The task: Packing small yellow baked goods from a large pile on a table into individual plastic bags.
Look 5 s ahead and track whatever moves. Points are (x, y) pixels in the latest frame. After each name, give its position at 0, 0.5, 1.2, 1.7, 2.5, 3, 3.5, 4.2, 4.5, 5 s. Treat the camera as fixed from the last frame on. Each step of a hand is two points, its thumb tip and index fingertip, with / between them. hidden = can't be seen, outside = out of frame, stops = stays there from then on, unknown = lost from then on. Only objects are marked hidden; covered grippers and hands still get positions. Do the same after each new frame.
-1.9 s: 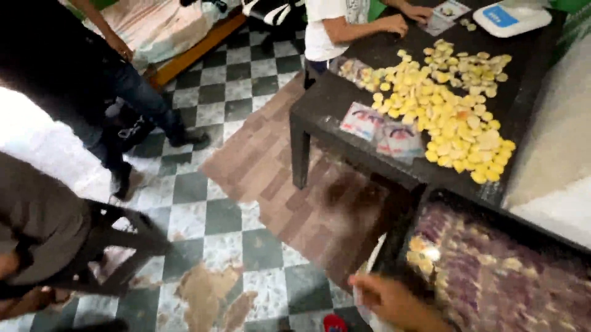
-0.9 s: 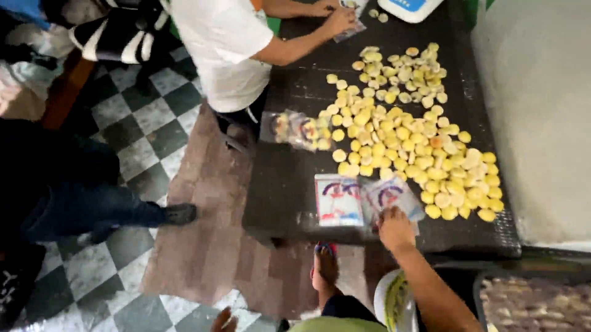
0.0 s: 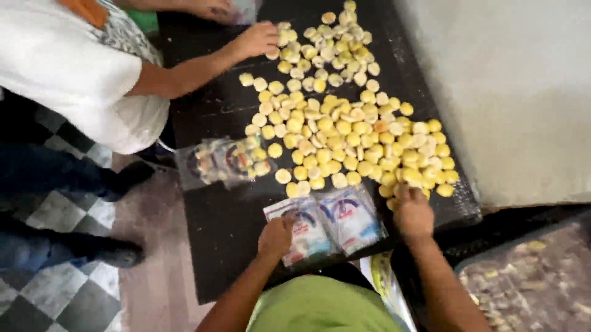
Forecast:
small round yellow pastry: hidden (394, 189) (326, 213) (317, 224) (316, 231) (320, 236) (318, 233) (320, 237) (322, 240) hidden
small round yellow pastry: hidden hidden (390, 202) (390, 202) (379, 210) (306, 220) (304, 219) (304, 223) (307, 227) hidden
small round yellow pastry: hidden hidden (407, 199) (407, 199) (407, 199) (407, 199) (377, 189) (354, 192) (307, 207) hidden
left hand: (294, 217)/(294, 222) (289, 218)/(278, 202) (310, 225)/(307, 223) (305, 217)/(314, 217) (301, 211)/(312, 211) (303, 211)/(312, 212) (299, 205)/(310, 210) (299, 209)/(308, 213) (302, 212)/(311, 215) (302, 216)/(313, 213)
right hand: (395, 203)/(404, 187) (393, 190)/(395, 185) (332, 216)/(326, 209) (323, 222)/(320, 218) (376, 220)/(386, 204) (310, 220)/(301, 214) (375, 196)/(390, 194) (351, 198)/(357, 188) (316, 211)/(310, 201) (323, 216)/(317, 188)

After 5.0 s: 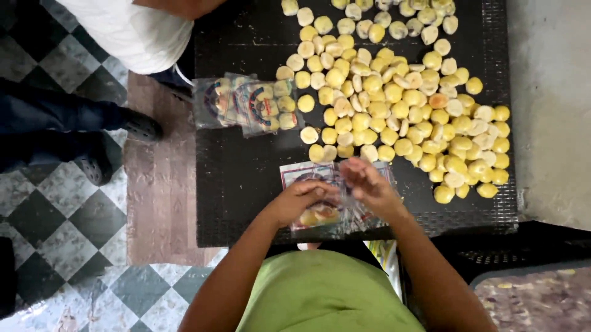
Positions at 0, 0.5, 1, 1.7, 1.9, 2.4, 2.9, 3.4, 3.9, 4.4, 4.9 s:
clear printed plastic bag: (320, 208) (335, 190) (339, 191) (343, 192) (342, 192) (349, 195) (348, 198) (333, 203) stops
small round yellow pastry: (444, 194) (444, 194) (444, 194) (444, 194) (444, 194) (444, 194) (444, 194) (443, 191) (398, 184) (354, 201) (350, 200)
left hand: (326, 189)/(338, 188) (338, 203)/(334, 181) (334, 190)/(337, 186) (343, 192)/(339, 184) (344, 191)/(341, 183) (349, 194)/(345, 193) (342, 197)/(336, 196) (328, 202)/(327, 203) (331, 203)/(327, 203) (333, 199)/(339, 198) (334, 190)/(340, 189)
right hand: (348, 195)/(348, 160) (345, 213)/(341, 191) (343, 207)/(351, 195) (356, 206)/(354, 204) (356, 205)/(353, 204) (350, 209)/(349, 201) (354, 198)/(351, 201) (428, 193)/(439, 195) (391, 189)/(404, 182) (359, 207)/(354, 199) (364, 157)/(371, 148)

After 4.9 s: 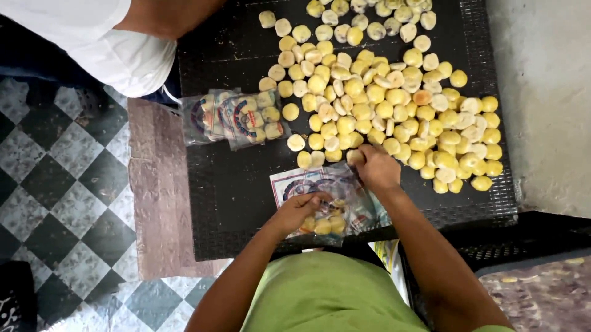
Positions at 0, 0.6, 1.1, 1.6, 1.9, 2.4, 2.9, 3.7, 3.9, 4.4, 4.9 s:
clear printed plastic bag: (324, 212) (324, 212) (322, 213) (324, 211) (323, 213) (323, 218) (321, 218) (317, 217) (317, 218) (315, 213) (310, 209)
small round yellow pastry: (355, 158) (333, 195) (323, 198) hidden hidden hidden hidden hidden hidden hidden hidden
small round yellow pastry: (375, 155) (375, 155) (375, 155) (362, 166) (314, 192) hidden hidden hidden hidden hidden hidden
left hand: (320, 196)/(327, 195) (317, 193)/(324, 194) (314, 191)/(322, 190) (308, 214)/(319, 189) (315, 211)/(317, 182) (311, 209)/(313, 188) (309, 218)/(304, 198) (308, 219)/(303, 202) (309, 217)/(302, 204) (305, 206)/(299, 197) (298, 199)/(292, 196)
right hand: (352, 160)/(359, 151) (336, 195)/(327, 193) (338, 190)/(334, 190) (364, 175)/(367, 163) (325, 199)/(319, 190) (321, 202)/(322, 194) (323, 203)/(330, 199) (321, 226)/(316, 204) (319, 224)/(321, 210) (321, 199)/(319, 175) (316, 189)/(310, 183)

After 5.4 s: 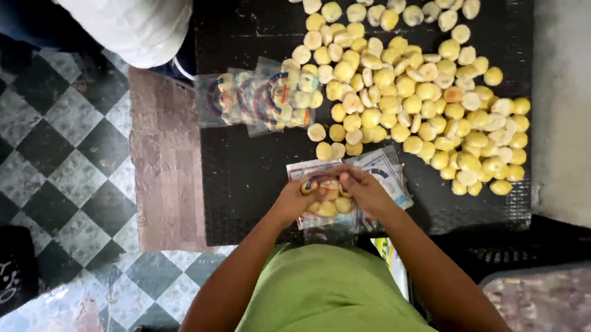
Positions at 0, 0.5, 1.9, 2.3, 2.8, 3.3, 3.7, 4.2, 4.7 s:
clear printed plastic bag: (330, 201) (331, 198) (342, 207) (340, 203) (347, 179) (348, 182) (345, 188) (336, 200) (325, 200)
left hand: (331, 188)/(323, 191) (326, 205)/(326, 181) (347, 191)/(347, 195) (352, 179)/(349, 181) (341, 209)/(334, 196) (338, 204)/(339, 197) (330, 209)/(333, 204) (332, 214)/(333, 201) (321, 226)/(312, 181)
right hand: (339, 175)/(330, 171) (320, 218)/(328, 199) (347, 201)/(341, 191) (335, 215)/(337, 194) (345, 193)/(347, 189) (345, 199)/(346, 181) (340, 203)/(339, 204) (345, 202)/(342, 216) (326, 215)/(322, 207)

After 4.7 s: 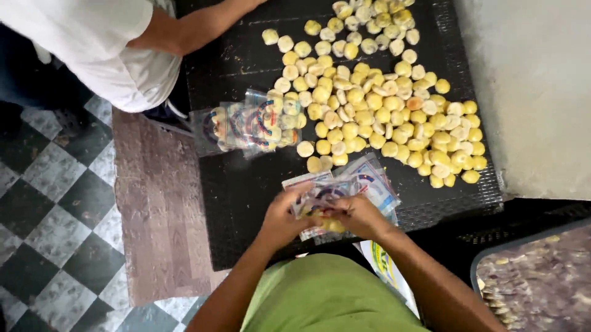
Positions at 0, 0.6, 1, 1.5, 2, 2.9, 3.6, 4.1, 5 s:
clear printed plastic bag: (323, 205) (294, 221) (271, 221) (261, 207) (249, 204) stops
clear printed plastic bag: hidden hidden (326, 202) (326, 202) (326, 202) (340, 197) (341, 205) (341, 201) (321, 200)
small round yellow pastry: hidden (338, 158) (338, 158) (338, 158) (349, 159) (368, 161) (342, 201) (345, 192) (335, 197)
left hand: (325, 221)/(311, 183) (285, 213)/(285, 209) (257, 207)/(258, 205) (243, 199)/(247, 195) (301, 195)/(293, 184) (328, 194)/(325, 195) (330, 198)/(331, 197) (333, 204)/(334, 200) (316, 190)/(320, 189)
right hand: (327, 215)/(322, 209) (307, 208)/(303, 206) (282, 201)/(284, 198) (246, 245)/(232, 216) (376, 181)/(383, 162) (366, 167)/(371, 156) (346, 203)/(344, 193) (353, 193)/(348, 188) (322, 177)/(323, 166)

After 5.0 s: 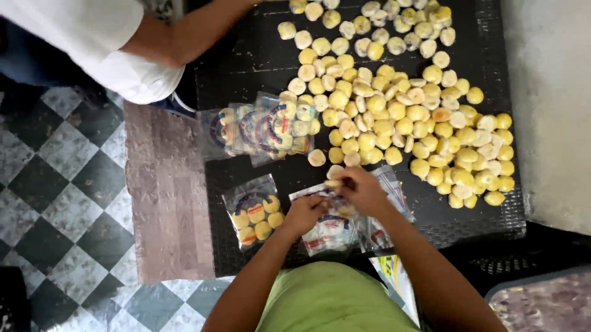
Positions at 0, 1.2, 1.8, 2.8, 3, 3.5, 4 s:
clear printed plastic bag: (331, 221) (331, 226) (329, 225) (349, 232) (355, 233) (349, 250) (349, 254)
small round yellow pastry: (336, 172) (336, 172) (342, 200) hidden hidden hidden hidden
left hand: (326, 205)/(330, 203) (324, 201)/(329, 200) (322, 200)/(329, 203) (339, 249)/(331, 197) (351, 255)/(347, 243) (348, 257)/(345, 230) (345, 263)/(342, 234)
right hand: (333, 192)/(335, 180) (334, 197)/(330, 189) (348, 204)/(345, 199) (348, 229)/(351, 214) (361, 231)/(354, 222) (357, 235)/(348, 243) (350, 253)/(353, 246)

